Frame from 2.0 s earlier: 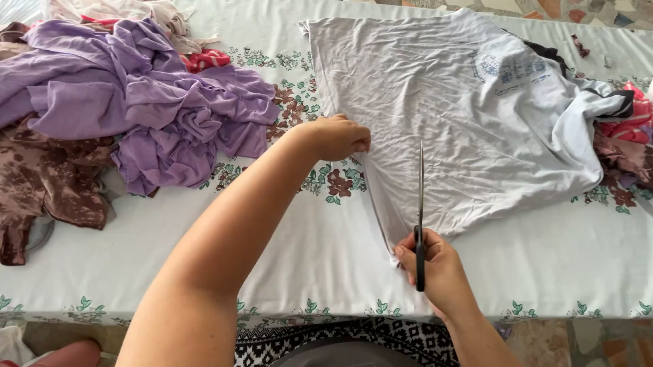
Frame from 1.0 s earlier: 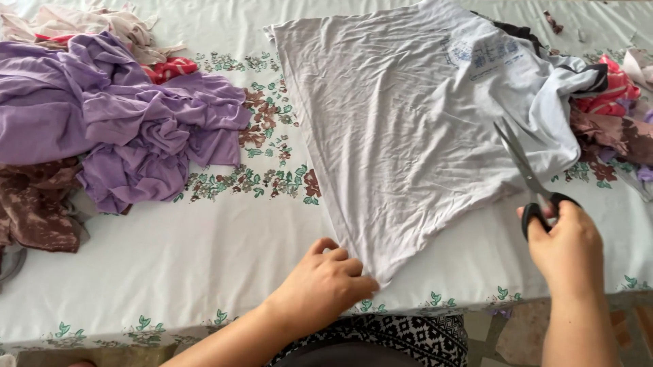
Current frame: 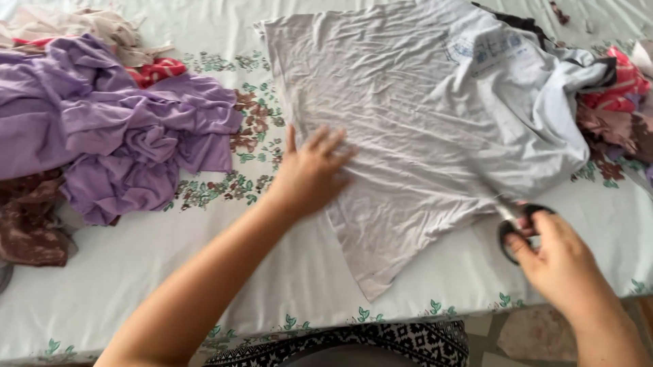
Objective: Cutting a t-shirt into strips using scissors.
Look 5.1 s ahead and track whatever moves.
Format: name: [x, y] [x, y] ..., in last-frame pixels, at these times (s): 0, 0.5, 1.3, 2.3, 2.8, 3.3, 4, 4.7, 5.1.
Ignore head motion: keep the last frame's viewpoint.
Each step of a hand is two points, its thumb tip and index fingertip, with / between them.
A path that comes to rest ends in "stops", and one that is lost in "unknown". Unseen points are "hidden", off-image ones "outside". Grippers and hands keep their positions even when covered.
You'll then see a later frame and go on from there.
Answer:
black-handled scissors: [507, 209] [527, 201] [506, 156] [514, 220] [524, 240] [534, 219] [550, 186] [491, 125] [484, 267]
light grey t-shirt with blue print: [408, 122] [411, 121] [411, 104] [426, 140] [424, 133] [424, 135] [432, 125] [418, 101] [421, 101]
left hand: [352, 179]/[355, 146] [371, 257]/[374, 263] [342, 204]/[340, 211] [329, 129]/[313, 94] [393, 313]/[400, 273] [391, 294]/[390, 286] [368, 146]/[350, 104] [346, 174]/[351, 148] [352, 234]/[356, 226]
right hand: [511, 240]/[522, 221] [523, 224]/[541, 215] [506, 169]/[513, 164] [537, 222]/[541, 217] [547, 283]/[566, 261] unknown

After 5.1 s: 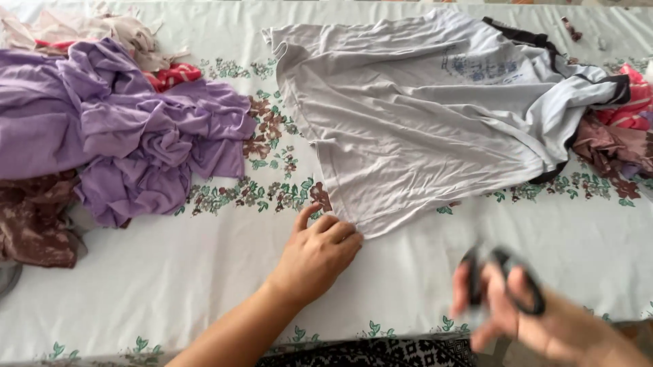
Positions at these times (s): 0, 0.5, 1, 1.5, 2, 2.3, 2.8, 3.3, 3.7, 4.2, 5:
black-handled scissors: [488, 280] [403, 277] [408, 279] [407, 280] [415, 279] [415, 279] [404, 256] [406, 253] [496, 252] [459, 220] [447, 327]
light grey t-shirt with blue print: [428, 112] [422, 109] [420, 111] [417, 107] [421, 109] [419, 109] [423, 108] [420, 109] [422, 114] [420, 134] [421, 134]
left hand: [356, 242]/[360, 234] [354, 246]/[355, 238] [346, 234]/[348, 229] [359, 251]/[361, 226] [367, 263]/[371, 235] [368, 262]/[373, 234] [368, 263]/[373, 233] [366, 264]/[371, 238] [369, 265]/[371, 220] outside/[378, 291] [393, 346]/[401, 300]
right hand: [512, 274]/[485, 289] [426, 296]/[394, 326] [423, 294]/[405, 327] [420, 295]/[409, 326] [424, 287]/[418, 322] [423, 289]/[423, 323] [415, 255]/[406, 296] [414, 259]/[416, 296] [509, 270]/[489, 280] [456, 248]/[480, 223] [477, 349]/outside

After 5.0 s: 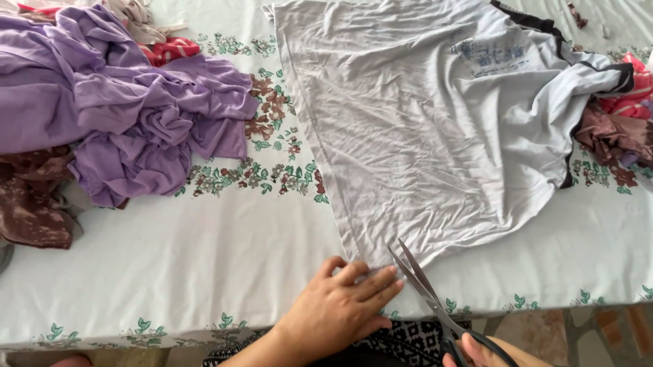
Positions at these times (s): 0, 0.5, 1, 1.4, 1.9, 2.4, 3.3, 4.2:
black-handled scissors: [441, 314] [451, 319] [460, 321] [456, 319] [452, 313] [422, 287] [405, 253] [415, 256]
left hand: [392, 326]/[401, 283] [395, 328]/[404, 276] [406, 348]/[422, 290] [404, 339]/[419, 296] [405, 339]/[413, 279] [404, 339]/[410, 280] [405, 324]/[401, 298] [394, 316]/[397, 268]
right hand: [469, 335]/outside [483, 340]/[461, 363] [492, 341]/[466, 359] [492, 334]/[474, 361] [487, 328]/outside [441, 293]/[426, 339] [424, 260]/[410, 307] [434, 250]/[419, 308]

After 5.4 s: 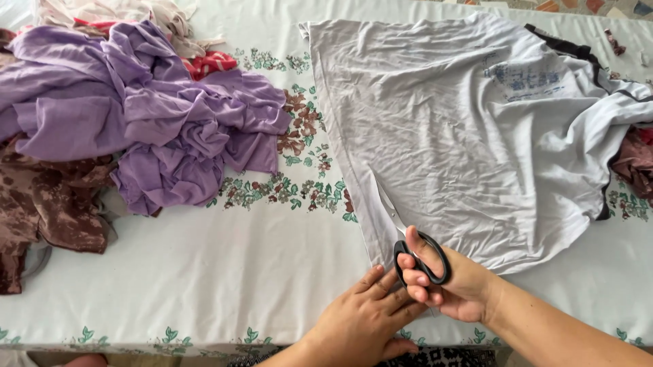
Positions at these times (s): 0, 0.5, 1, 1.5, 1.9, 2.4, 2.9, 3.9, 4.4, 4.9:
black-handled scissors: [399, 223] [391, 194] [387, 175] [378, 169] [371, 148] [364, 126] [359, 111] [350, 83] [347, 62] [348, 44]
left hand: [414, 350]/[425, 297] [414, 348]/[427, 304] [414, 347]/[428, 303] [405, 314]/[425, 285] [411, 326]/[431, 290] [411, 324]/[429, 290] [410, 323]/[428, 290] [409, 324]/[428, 294] [405, 316]/[433, 295] [404, 317]/[431, 300]
right hand: [414, 226]/[410, 266] [405, 193]/[399, 236] [398, 170]/[391, 213] [388, 163]/[383, 204] [377, 144]/[376, 182] [372, 116]/[363, 160] [367, 103]/[361, 146] [354, 74]/[355, 111] [353, 53]/[353, 91] [355, 26]/[348, 71]

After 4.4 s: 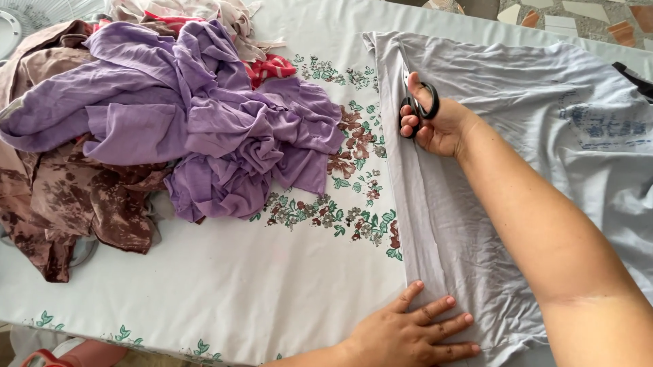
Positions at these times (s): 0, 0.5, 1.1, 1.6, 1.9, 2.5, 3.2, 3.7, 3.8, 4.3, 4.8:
black-handled scissors: [407, 80] [411, 59] [426, 50] [593, 229] [651, 312] [648, 323] [586, 268] outside [637, 337] [614, 184] outside
light grey t-shirt with blue print: [525, 178] [524, 181] [532, 183] [530, 186] [530, 186] [531, 184] [483, 171] [489, 199] [482, 211] [478, 206] [504, 162]
light grey fabric strip: hidden hidden [413, 189] [393, 156] [264, 73] [253, 73] stops
left hand: [440, 364]/[474, 347] [437, 363]/[470, 350] outside/[473, 349] [393, 293]/[423, 276] [274, 122]/[286, 110] [464, 348]/[466, 341] [377, 292]/[366, 275] [383, 352]/[377, 344] outside/[381, 361] [486, 175]/[473, 134] [493, 101]/[476, 65]
right hand: [415, 70]/[409, 110] [422, 40]/[406, 88] [431, 13]/[420, 49] [571, 228]/[582, 216] [610, 334]/[630, 323] [599, 336]/[618, 322] [569, 297]/[591, 268] [649, 354]/[645, 334] outside/[643, 353] [603, 207]/[621, 213] [643, 143]/outside

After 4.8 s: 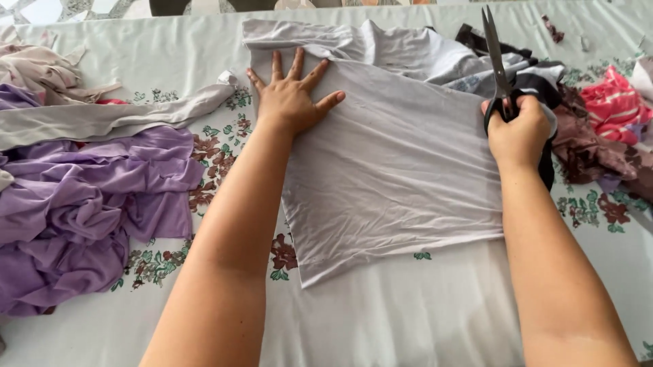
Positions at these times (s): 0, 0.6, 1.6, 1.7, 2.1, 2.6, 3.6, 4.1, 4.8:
black-handled scissors: [502, 84] [535, 208] [468, 343] [499, 270] [450, 232] [379, 261] [414, 366] [397, 349] [397, 351]
light grey t-shirt with blue print: [400, 143] [404, 151] [402, 147] [395, 132] [395, 135] [402, 134] [403, 139] [404, 142] [414, 144]
left hand: [343, 96]/[326, 62] [323, 306]/[327, 254] [324, 306]/[328, 287] [353, 306]/[350, 258] [378, 343]/[381, 280] [364, 308]/[363, 262] [336, 293]/[319, 271] [323, 281]/[313, 269] [349, 335]/[348, 307]
right hand: [489, 102]/[510, 111] [524, 230]/[554, 223] outside/[449, 343] [493, 320]/[492, 280] [457, 266]/[479, 241] [397, 294]/[403, 266] outside [403, 361]/outside [406, 359]/outside

